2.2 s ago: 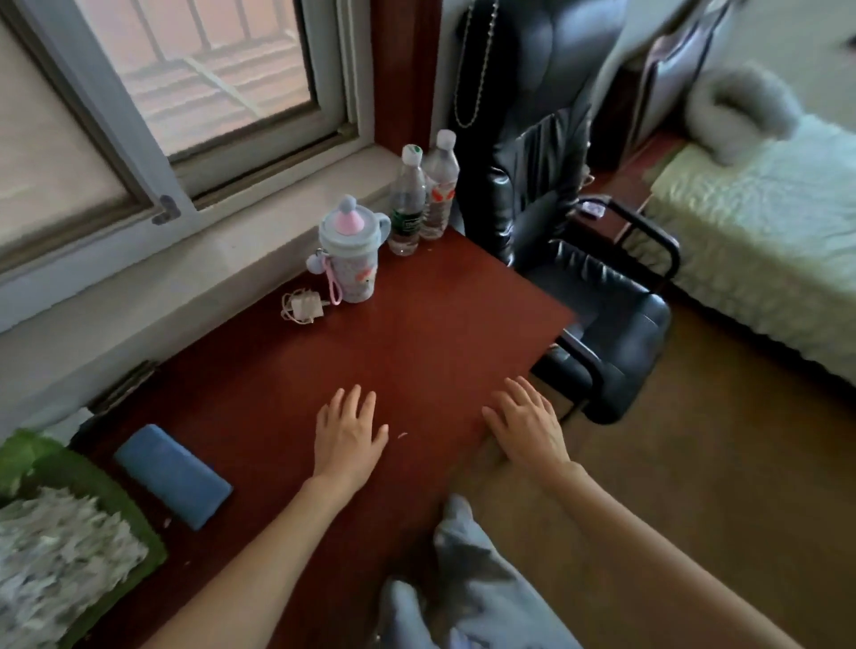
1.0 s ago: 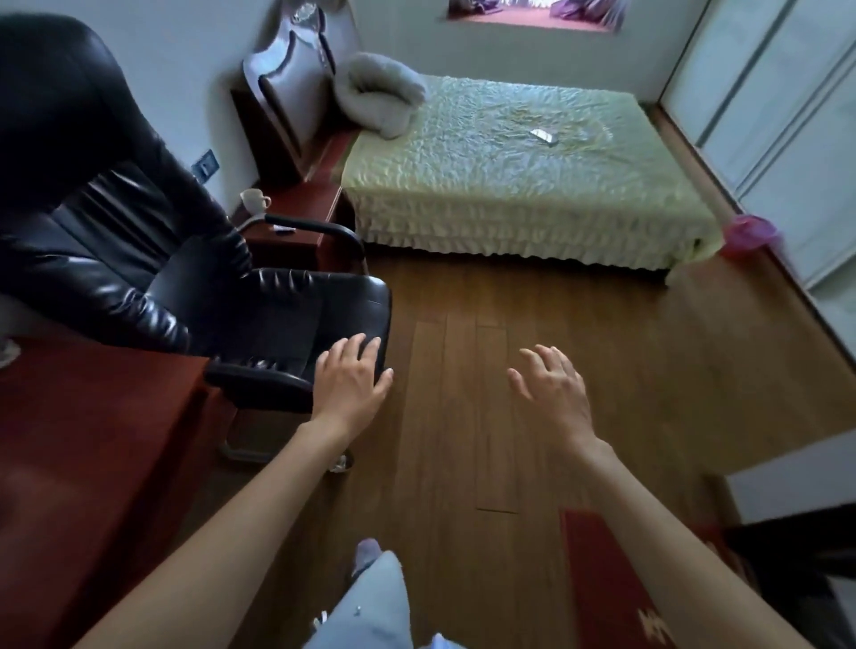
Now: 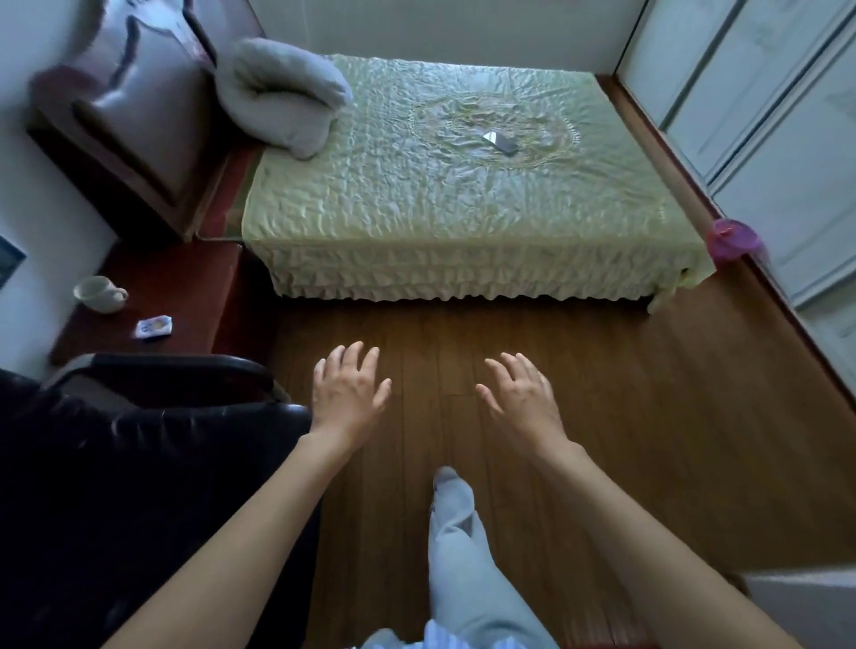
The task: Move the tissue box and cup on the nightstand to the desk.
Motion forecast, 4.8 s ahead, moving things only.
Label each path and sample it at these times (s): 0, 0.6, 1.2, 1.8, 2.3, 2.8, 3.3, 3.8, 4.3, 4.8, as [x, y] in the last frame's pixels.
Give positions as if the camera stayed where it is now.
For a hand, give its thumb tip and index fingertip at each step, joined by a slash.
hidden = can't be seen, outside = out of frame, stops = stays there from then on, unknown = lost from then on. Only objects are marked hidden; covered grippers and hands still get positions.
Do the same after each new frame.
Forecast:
small purple tissue pack: [154, 327] [154, 327] [154, 327] [154, 327] [154, 327] [154, 327] [155, 322] [132, 319] [86, 291] [85, 231]
white ceramic cup: [99, 294] [99, 294] [99, 294] [99, 294] [99, 294] [99, 294] [99, 294] [95, 293] [110, 251] [35, 193]
left hand: [385, 377]/[370, 344] [329, 268]/[307, 253] [198, 231]/[169, 226] [128, 242]/[97, 250] [127, 282]/[96, 296] [159, 316]/[127, 331] [156, 325]/[145, 330] [132, 323]/[123, 325] [87, 297]/[71, 300] [89, 237]/[65, 238]
right hand: [480, 384]/[491, 357] [403, 229]/[402, 215] [243, 170]/[239, 163] [153, 174]/[144, 174] [125, 219]/[117, 220] [135, 258]/[127, 258] [121, 283]/[114, 281] [112, 290]/[116, 290] [94, 236]/[94, 236] [6, 164]/[6, 164]

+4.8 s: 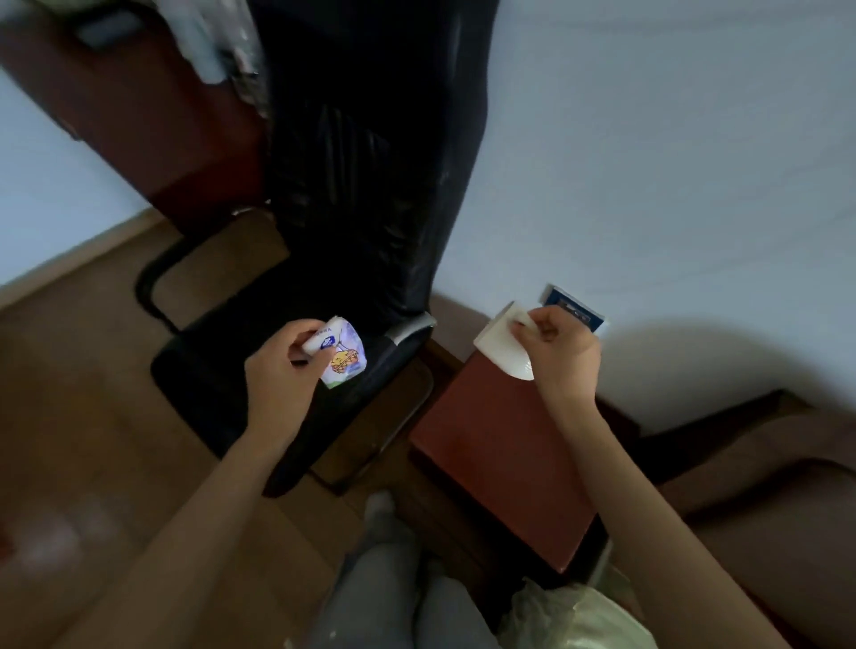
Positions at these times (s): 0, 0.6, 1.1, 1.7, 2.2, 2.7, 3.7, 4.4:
small purple tissue pack: [340, 352] outside outside outside outside outside outside [127, 17]
white ceramic cup: [508, 343] [156, 380] outside outside outside outside [80, 50] [128, 33]
left hand: [330, 352]/[327, 329] outside outside outside outside outside outside/[0, 7] [128, 14]/[134, 7]
right hand: [515, 321]/[522, 322] [102, 357]/[117, 347] outside outside outside outside [60, 21]/[63, 21] [121, 12]/[118, 8]

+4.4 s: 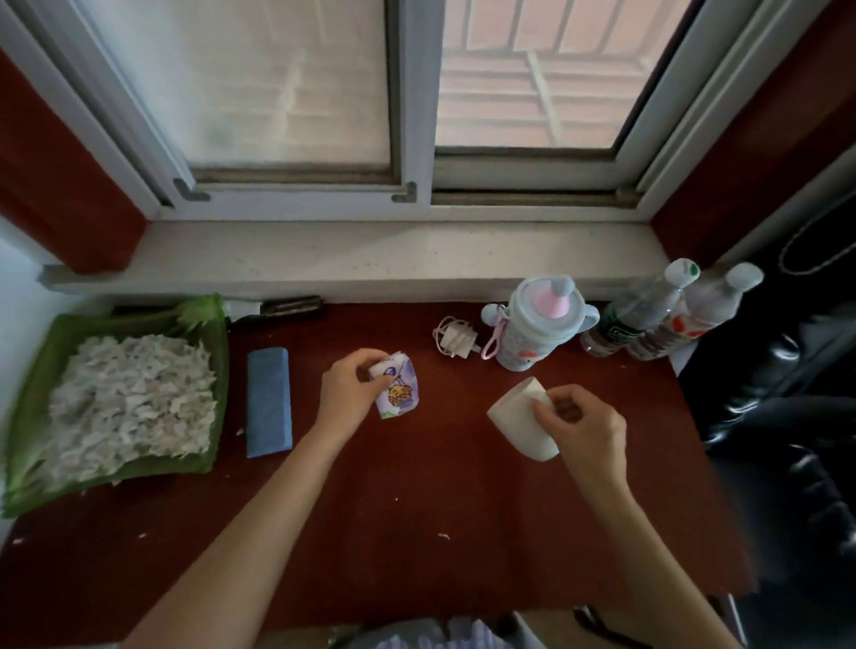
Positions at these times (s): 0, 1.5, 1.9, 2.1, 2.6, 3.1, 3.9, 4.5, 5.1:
small purple tissue pack: [396, 385] [411, 340] stops
white ceramic cup: [526, 419] [535, 425] [590, 459] [621, 448] [645, 403] [669, 444] [671, 414] [667, 385] [668, 389]
left hand: [392, 379]/[393, 361] [440, 457]/[429, 413] [469, 527]/[454, 470] [469, 523]/[454, 468] [473, 514]/[457, 459] [474, 513]/[457, 457] [473, 514]/[457, 457] [472, 514]/[457, 457] [471, 519]/[451, 471]
right hand: [536, 404]/[540, 402] [548, 415]/[552, 417] [609, 445]/[612, 447] [647, 431]/[648, 433] [670, 409]/[672, 411] [661, 480]/[666, 490] [672, 448]/[677, 454] [662, 417]/[672, 422] [644, 512]/[645, 498]

